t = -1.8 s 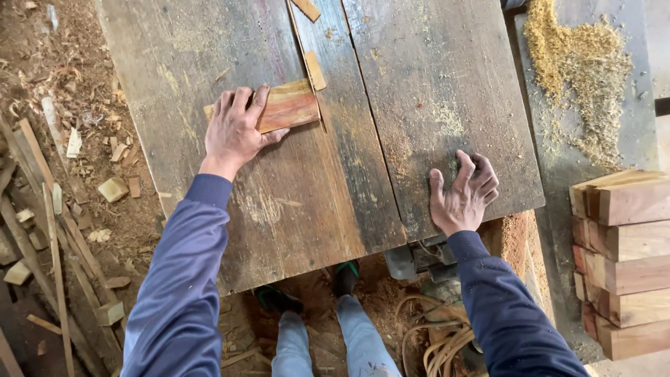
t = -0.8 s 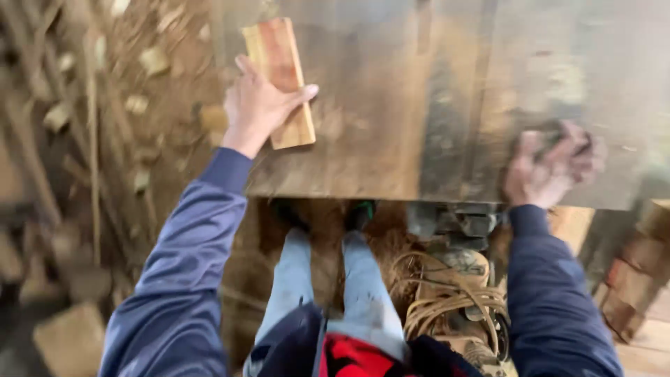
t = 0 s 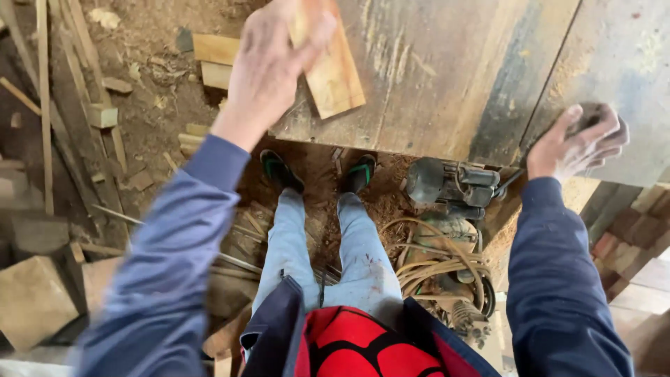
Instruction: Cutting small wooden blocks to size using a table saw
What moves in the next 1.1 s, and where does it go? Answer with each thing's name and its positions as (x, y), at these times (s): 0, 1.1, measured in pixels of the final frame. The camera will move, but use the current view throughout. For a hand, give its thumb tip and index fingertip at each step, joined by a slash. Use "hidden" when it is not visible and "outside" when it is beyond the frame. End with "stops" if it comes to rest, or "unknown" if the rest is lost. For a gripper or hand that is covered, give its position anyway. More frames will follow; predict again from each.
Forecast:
red-streaked wooden block: (325, 52) (365, 175)
left hand: (294, 44)/(331, 13) (347, 176)/(392, 169)
right hand: (580, 108)/(603, 110) (577, 113)/(620, 124)

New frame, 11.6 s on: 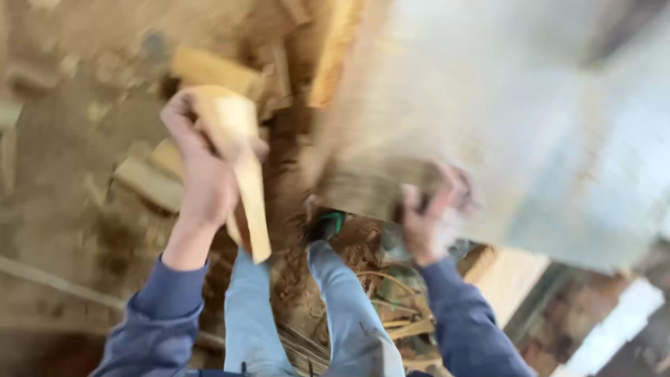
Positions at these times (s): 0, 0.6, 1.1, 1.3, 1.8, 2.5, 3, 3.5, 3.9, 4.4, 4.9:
golden-yellow wooden block: (237, 162) (487, 164) (559, 113) (565, 99) (573, 87) (554, 81) (557, 76) (561, 70) (567, 63) (572, 57) (569, 43)
left hand: (235, 140)/(211, 111) (496, 203)/(511, 143) (558, 153)/(583, 92) (563, 141)/(587, 77) (566, 129)/(597, 70) (540, 120)/(588, 63) (538, 116)/(592, 58) (546, 111)/(594, 52) (548, 105)/(599, 47) (555, 99)/(604, 39) (549, 86)/(600, 27)
right hand: (415, 190)/(443, 167) (610, 236)/(631, 232) (612, 226)/(633, 227) (618, 226)/(637, 227) (622, 227)/(637, 229) (610, 227)/(638, 230) (613, 228)/(636, 231) (611, 226)/(634, 229) (612, 226)/(635, 230) (621, 229)/(636, 232) (613, 228)/(635, 232)

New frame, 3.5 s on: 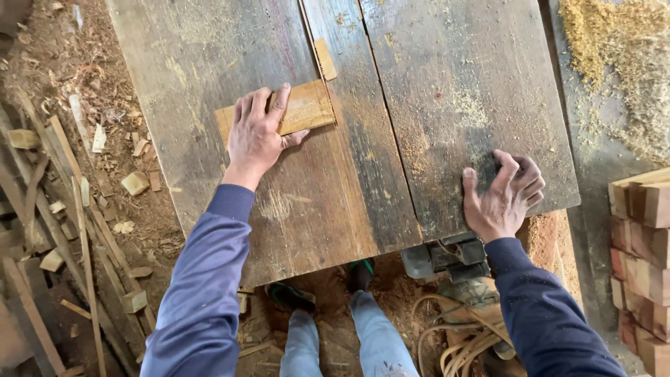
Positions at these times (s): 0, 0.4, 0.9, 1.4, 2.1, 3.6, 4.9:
golden-yellow wooden block: (275, 114) (275, 107) (274, 101) (272, 92) (254, 118) (282, 132) (277, 120)
left hand: (307, 136)/(285, 86) (306, 130)/(285, 81) (305, 123)/(284, 74) (301, 116)/(282, 66) (275, 136)/(236, 106) (305, 157)/(277, 108) (304, 142)/(275, 98)

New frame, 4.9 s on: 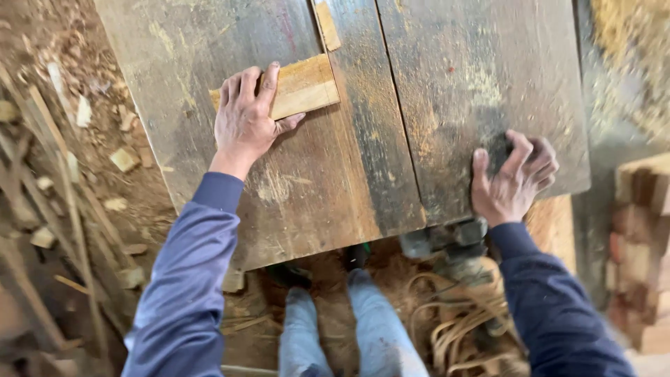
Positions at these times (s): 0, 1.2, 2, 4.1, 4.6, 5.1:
golden-yellow wooden block: (275, 93) (268, 64) (269, 63) (211, 278) stops
left hand: (305, 119)/(273, 69) (297, 90)/(263, 36) (299, 88)/(267, 36) (219, 288)/(217, 295) (237, 228)/(237, 220) (209, 304)/(210, 282)

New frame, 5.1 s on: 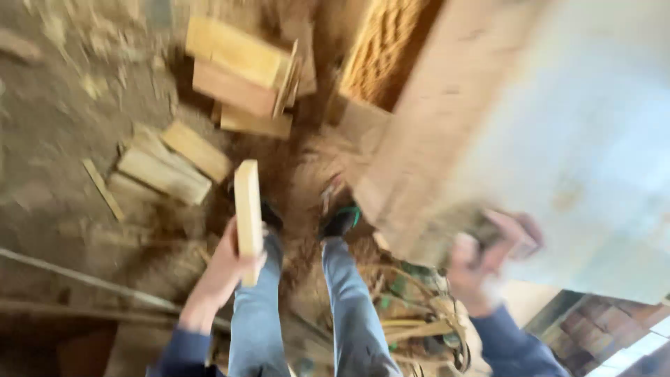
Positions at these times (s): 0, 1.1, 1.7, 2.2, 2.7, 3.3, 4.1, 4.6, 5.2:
pale wooden block with a lengthwise line: (248, 220) outside outside outside outside outside outside outside outside
left hand: (264, 253)/(256, 215) (650, 214)/outside (643, 179)/outside outside outside (666, 159)/outside outside outside outside
right hand: (463, 237)/(494, 213) outside outside outside outside outside outside (667, 263)/outside outside

